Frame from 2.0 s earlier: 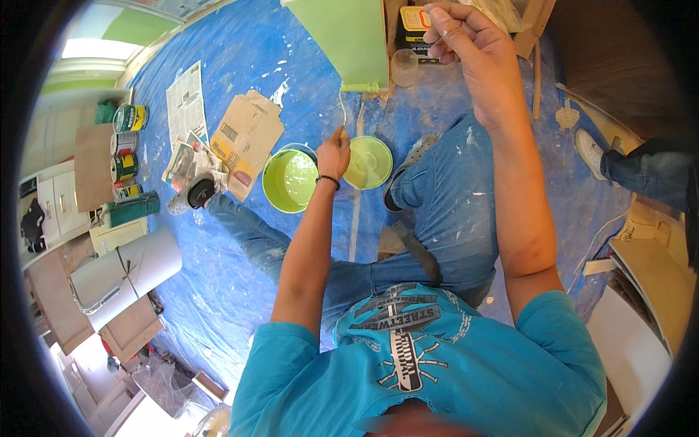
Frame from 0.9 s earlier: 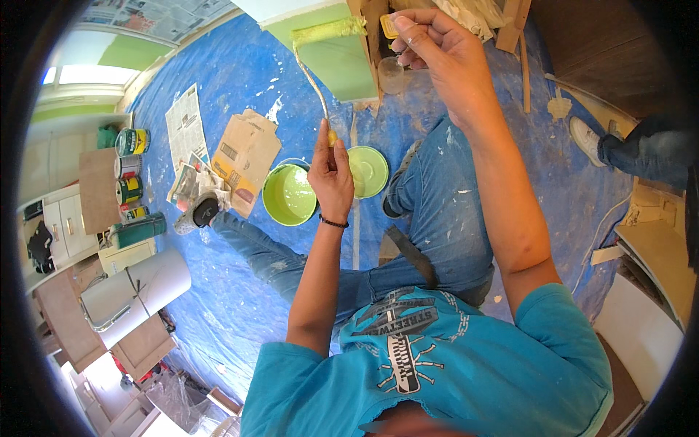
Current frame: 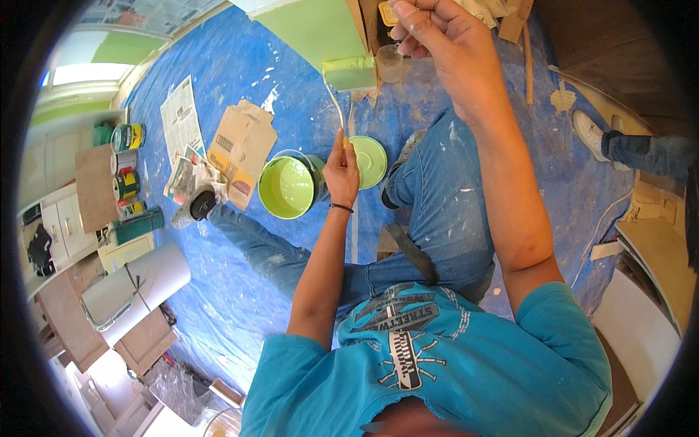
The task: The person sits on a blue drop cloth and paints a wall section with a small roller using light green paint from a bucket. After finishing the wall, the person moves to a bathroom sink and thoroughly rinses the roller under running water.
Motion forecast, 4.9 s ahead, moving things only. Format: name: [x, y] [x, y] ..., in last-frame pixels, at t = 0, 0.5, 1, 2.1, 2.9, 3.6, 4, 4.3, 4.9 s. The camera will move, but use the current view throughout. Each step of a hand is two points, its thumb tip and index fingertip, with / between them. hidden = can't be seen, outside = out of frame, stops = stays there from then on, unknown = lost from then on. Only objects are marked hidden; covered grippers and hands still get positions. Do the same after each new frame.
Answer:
small paint roller: [334, 101] [347, 108] [322, 92] [266, 227] [248, 236] [258, 231] [234, 237] [251, 230] [241, 233]
left hand: [350, 145]/[338, 128] [355, 137]/[345, 128] [340, 146]/[327, 132] [280, 263]/[270, 249] [263, 272]/[253, 259] [271, 264]/[264, 252] [251, 269]/[243, 257] [265, 260]/[259, 248] [255, 263]/[247, 251]
right hand: [401, 9]/[392, 11] [396, 9]/[389, 11] [401, 5]/[392, 7] [386, 7]/[378, 13] [384, 7]/[377, 14] [388, 5]/[380, 9] stops

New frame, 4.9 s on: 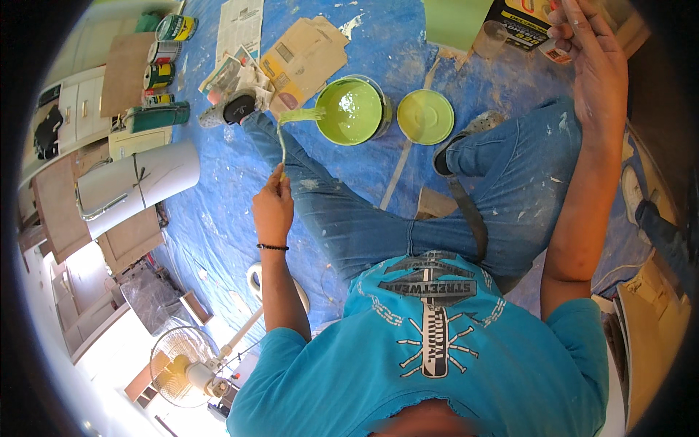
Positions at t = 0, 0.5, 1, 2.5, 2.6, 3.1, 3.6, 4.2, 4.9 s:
small paint roller: [282, 143] [296, 144] [299, 151] [416, 24] [416, 34] [418, 55] [414, 46] outside [396, 7]
left hand: [286, 179]/[281, 165] [299, 179]/[294, 165] [297, 189]/[293, 175] [420, 77]/[412, 56] [418, 83]/[411, 65] [415, 81]/[412, 73] [411, 85]/[404, 71] [407, 59]/[393, 35] [405, 68]/[394, 47]
right hand: outside outside outside [586, 7]/[569, 1] [587, 9]/[571, 1] [581, 7]/[570, 2] [588, 9]/outside [584, 9]/[570, 1] [569, 4]/[556, 1]

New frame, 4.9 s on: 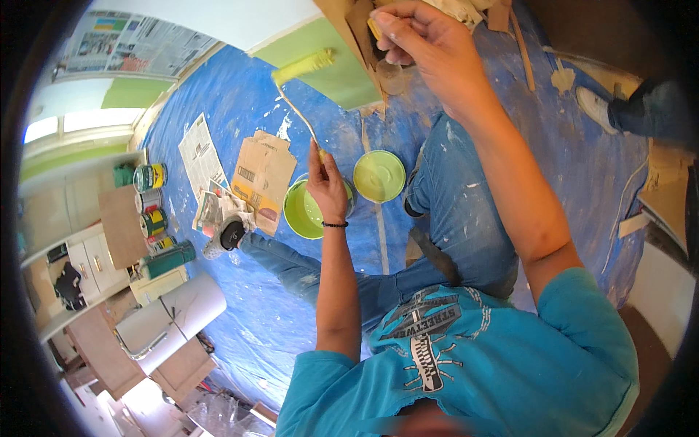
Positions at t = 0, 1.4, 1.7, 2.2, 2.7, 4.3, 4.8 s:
small paint roller: [295, 109] [355, 126] [362, 128] [344, 121] [301, 92] [346, 132] [326, 123]
left hand: [328, 156]/[313, 141] [373, 160]/[361, 149] [375, 154]/[366, 149] [366, 159]/[354, 147] [345, 138]/[323, 124] [354, 155]/[348, 151] [342, 163]/[333, 156]

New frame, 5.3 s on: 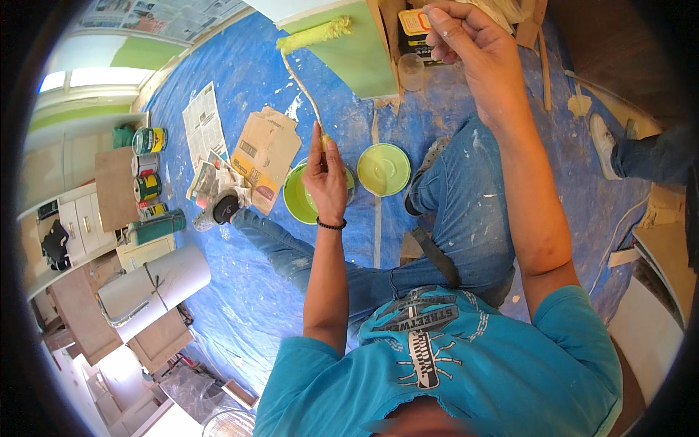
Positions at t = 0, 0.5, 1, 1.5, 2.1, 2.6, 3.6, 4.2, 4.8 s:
small paint roller: [301, 85] [336, 83] [365, 112] [368, 114] [320, 74] [306, 83] [242, 212] [144, 292] [192, 229]
left hand: [334, 147]/[320, 127] [365, 137]/[349, 119] [378, 149]/[369, 138] [377, 149]/[369, 139] [356, 136]/[339, 118] [337, 137]/[323, 121] [278, 265]/[263, 245] [148, 302]/[149, 280] [172, 223]/[178, 216]
right hand: [432, 12]/[422, 14] [435, 15]/[426, 15] [433, 12]/[424, 14] [432, 13]/[422, 15] [434, 15]/[422, 14] [436, 14]/[425, 12] [380, 1]/[375, 7] [317, 78]/[329, 74] [409, 146]/[414, 139]

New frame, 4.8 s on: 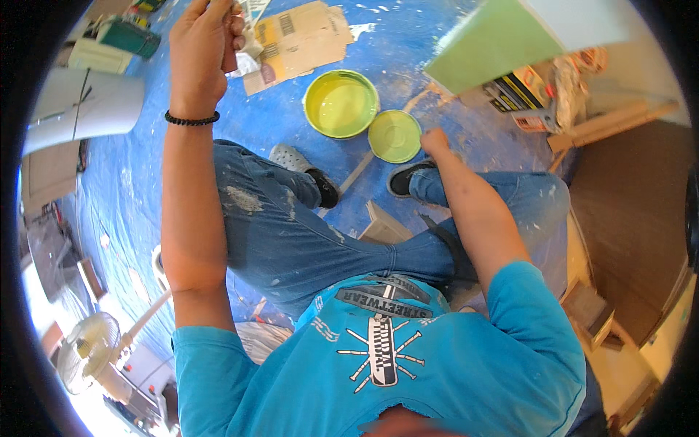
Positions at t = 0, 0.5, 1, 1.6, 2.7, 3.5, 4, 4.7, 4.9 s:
small paint roller: [230, 22] [208, 9] outside outside outside [211, 73] [220, 64] outside outside
round paint bucket lid: [394, 135] [398, 139] [398, 129] [421, 57] [335, 96] [346, 102] [339, 103] stops
left hand: outside [213, 14]/[224, 15] outside outside outside outside outside outside outside
right hand: [421, 137]/[426, 134] [421, 146]/[425, 143] [422, 130]/[428, 128] [424, 100]/[437, 91] [355, 135]/[352, 134] [370, 137]/[367, 138] [363, 136]/[360, 136] [336, 133]/[343, 83] [329, 121]/[343, 74]

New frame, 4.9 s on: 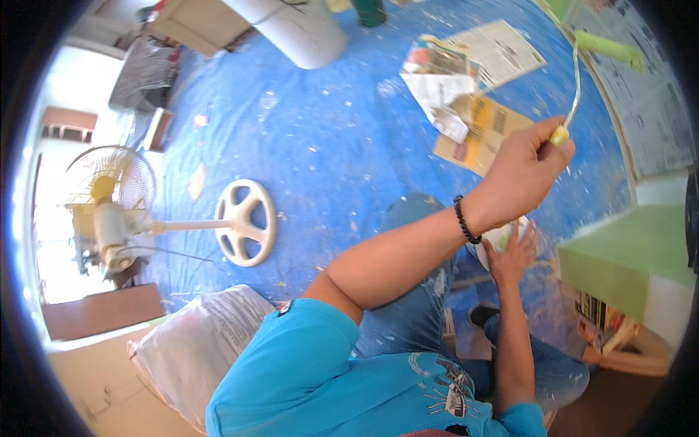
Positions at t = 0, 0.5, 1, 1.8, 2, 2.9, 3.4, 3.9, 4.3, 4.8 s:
small paint roller: [576, 96] [552, 83] [527, 127] [519, 150] [523, 144] [546, 118] [549, 111] [541, 95] stops
left hand: [569, 147]/[562, 126] [547, 132]/[536, 113] [539, 123]/[535, 138] [548, 122]/[543, 133] [548, 123]/[542, 129] [542, 130]/[537, 130] [543, 135]/[537, 141] [538, 133]/[530, 118] [536, 134]/[527, 119] [537, 135]/[532, 123]
right hand: [482, 240]/[518, 216] [482, 229]/[518, 208] [485, 232]/[514, 215] [537, 226]/[538, 226] [553, 238]/[548, 248] [483, 263]/[494, 238] [485, 268]/[496, 239] [485, 265]/[498, 238] stops

